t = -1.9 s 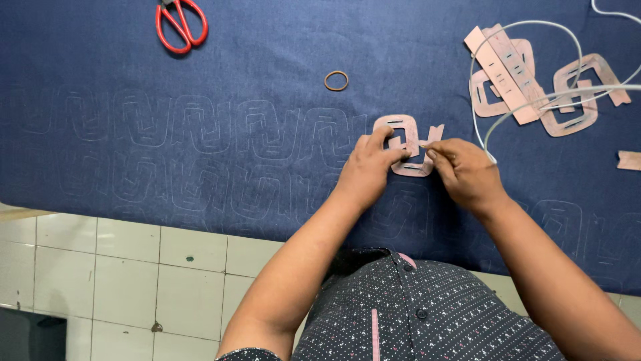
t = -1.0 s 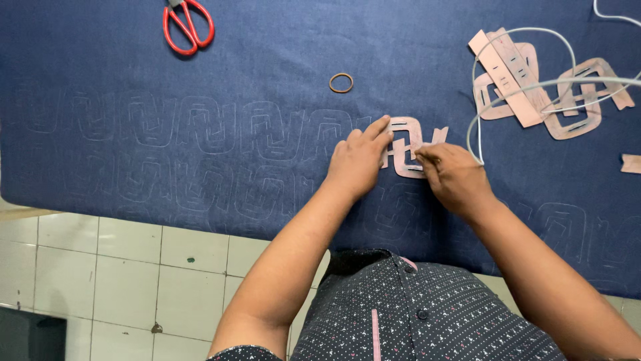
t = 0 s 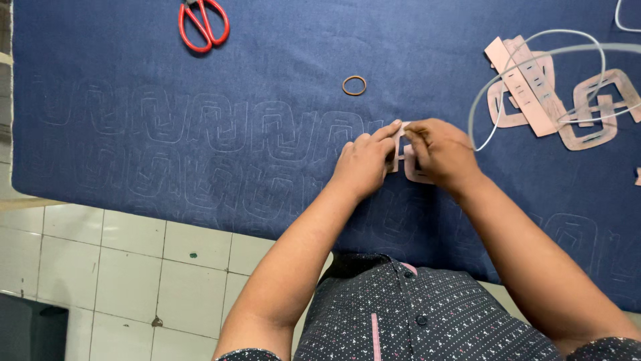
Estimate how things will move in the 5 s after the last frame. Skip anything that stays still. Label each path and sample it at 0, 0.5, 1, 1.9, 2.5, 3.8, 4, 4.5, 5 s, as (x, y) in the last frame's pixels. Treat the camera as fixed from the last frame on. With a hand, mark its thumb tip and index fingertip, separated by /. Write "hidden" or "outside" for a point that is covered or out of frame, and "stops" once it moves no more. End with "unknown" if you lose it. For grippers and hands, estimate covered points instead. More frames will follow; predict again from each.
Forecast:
thin marking pen: (414, 133) (413, 163) (400, 179) (420, 144) (435, 156) (462, 132) (466, 134) (468, 137) (458, 178)
left hand: (387, 162)/(390, 152) (390, 165)/(388, 155) (388, 165)/(388, 155) (390, 166)/(392, 150) (389, 164)/(406, 148) (413, 168)/(432, 156) (413, 168)/(433, 154) (410, 167)/(432, 153) (409, 177)/(413, 147)
right hand: (410, 134)/(411, 128) (415, 169)/(411, 163) (398, 185)/(394, 177) (416, 146)/(417, 143) (432, 159)/(429, 155) (456, 134)/(454, 132) (461, 135)/(461, 134) (463, 138)/(465, 136) (451, 182)/(454, 176)

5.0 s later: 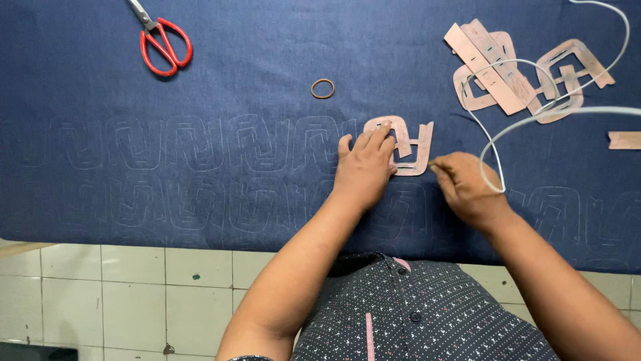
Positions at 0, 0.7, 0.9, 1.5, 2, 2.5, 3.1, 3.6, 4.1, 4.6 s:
pink interlocking-loop stencil: (399, 146) (397, 146) (398, 146) (398, 147) (398, 147) (393, 147) (396, 145) (413, 164) (483, 163) (468, 147)
thin marking pen: (439, 166) (408, 175) (392, 160) (426, 170) (419, 146) (399, 123) (463, 146) (483, 122) hidden hidden
pink slotted strip: (484, 69) (484, 69) (484, 69) (484, 69) (484, 69) (484, 69) (484, 69) (488, 67) (502, 34) (502, 34)
smudged pink slotted strip: (500, 63) (500, 63) (500, 63) (500, 63) (500, 63) (500, 63) (500, 63) (506, 61) (516, 17) (516, 17)
left hand: (392, 171)/(392, 141) (367, 155)/(389, 131) (366, 155)/(385, 128) (392, 170)/(389, 145) (392, 169)/(390, 144) (385, 162)/(389, 138) (388, 167)/(377, 116) (413, 193)/(386, 154) (470, 209)/(453, 175) (433, 176)/(431, 155)
right hand: (433, 171)/(435, 165) (406, 178)/(407, 172) (392, 165)/(389, 159) (423, 172)/(421, 168) (416, 150)/(416, 146) (392, 123)/(392, 120) (468, 151)/(457, 138) (477, 136)/(478, 112) (481, 213)/(485, 179) (484, 179)/(477, 155)

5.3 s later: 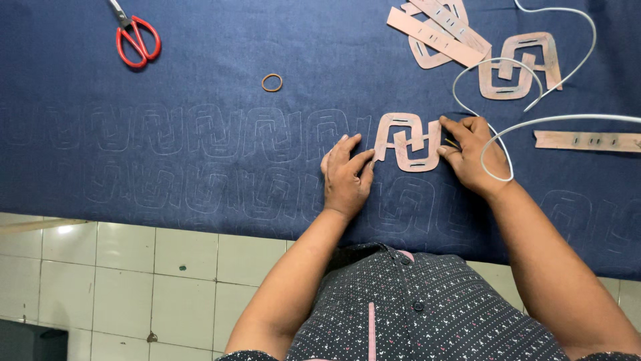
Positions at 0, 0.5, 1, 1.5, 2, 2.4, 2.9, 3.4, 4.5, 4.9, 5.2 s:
thin marking pen: (450, 142) (448, 143) (447, 143) (448, 144) (444, 141) (430, 134) (412, 125) (392, 115) (445, 149) (430, 153) (425, 141)
left hand: (371, 165)/(371, 152) (370, 167)/(371, 155) (369, 166)/(369, 154) (369, 168)/(370, 155) (383, 162)/(394, 148) (407, 171)/(408, 145) (417, 181)/(412, 157) (414, 168)/(412, 139) (402, 165)/(404, 143) (395, 167)/(400, 145) (389, 162)/(400, 152)
right hand: (440, 151)/(444, 120) (439, 151)/(440, 120) (438, 151)/(439, 121) (439, 151)/(440, 122) (437, 152)/(439, 123) (418, 125)/(417, 116) (377, 152)/(378, 151) (389, 117)/(390, 116) (437, 152)/(437, 148) (423, 156)/(423, 152) (418, 143)/(421, 141)

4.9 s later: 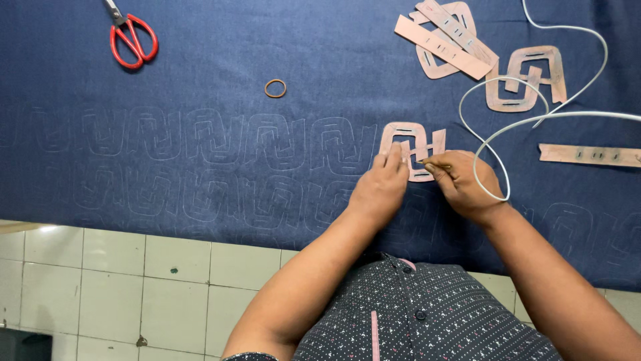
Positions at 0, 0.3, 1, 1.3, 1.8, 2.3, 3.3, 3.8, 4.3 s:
thin marking pen: (436, 164) (430, 151) (412, 132) (405, 156) (405, 174) (396, 173) (412, 139) (422, 151) (434, 171)
left hand: (399, 177)/(404, 154) (392, 171)/(403, 161) (380, 161)/(386, 150) (375, 160)/(384, 154) (375, 160)/(383, 156) (376, 161)/(384, 155) (383, 163)/(389, 147) (403, 173)/(400, 153) (406, 171)/(401, 151)
right hand: (429, 167)/(428, 163) (423, 154)/(425, 151) (406, 136)/(407, 131) (405, 163)/(403, 159) (402, 179)/(398, 173) (391, 178)/(391, 172) (408, 145)/(406, 141) (420, 154)/(420, 151) (429, 175)/(427, 172)

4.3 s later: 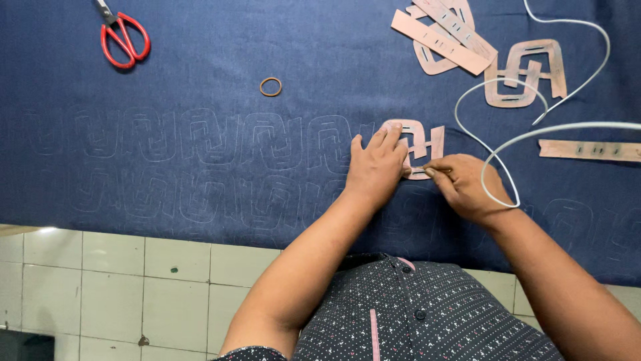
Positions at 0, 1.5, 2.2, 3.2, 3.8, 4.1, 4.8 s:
thin marking pen: (435, 168) (456, 150) (441, 182) (446, 175) (437, 134) (426, 127) (452, 191)
left hand: (406, 169)/(401, 148) (405, 168)/(413, 143) (391, 163)/(405, 147) (405, 174)/(398, 147) (404, 175)/(400, 146) (403, 173)/(398, 146) (400, 170)/(394, 116)
right hand: (430, 173)/(427, 169) (453, 155)/(452, 150) (436, 185)/(437, 178) (438, 176)/(439, 173) (429, 136)/(428, 131) (419, 127)/(418, 125) (450, 195)/(441, 193)

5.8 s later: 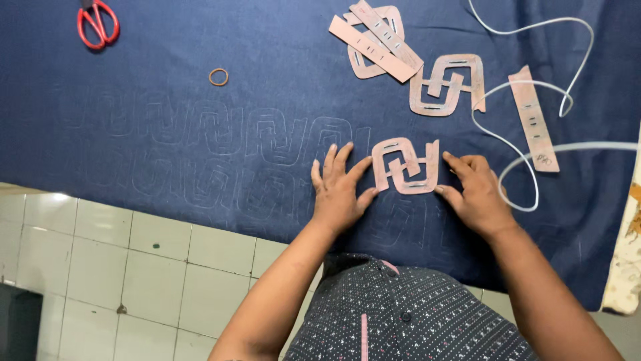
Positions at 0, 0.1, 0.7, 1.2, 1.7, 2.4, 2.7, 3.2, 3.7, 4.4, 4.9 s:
thin marking pen: hidden hidden (459, 160) hidden hidden hidden hidden (398, 151) (379, 161) (421, 134) (444, 161)
left hand: (374, 193)/(369, 160) (374, 185)/(372, 153) (372, 184)/(374, 156) (371, 183)/(374, 160) (371, 182)/(374, 159) (371, 183)/(374, 160) (391, 179)/(398, 166) (408, 194)/(407, 164) (407, 205)/(409, 182) (408, 188)/(412, 158) (391, 182)/(400, 162)
right hand: (438, 191)/(447, 155) (438, 192)/(445, 155) (441, 175)/(453, 140) (437, 177)/(450, 143) (436, 176)/(449, 142) (435, 176)/(449, 144) (433, 175)/(447, 143) (393, 153)/(392, 147) (371, 168)/(376, 166) (413, 137)/(418, 133) (437, 164)/(437, 160)

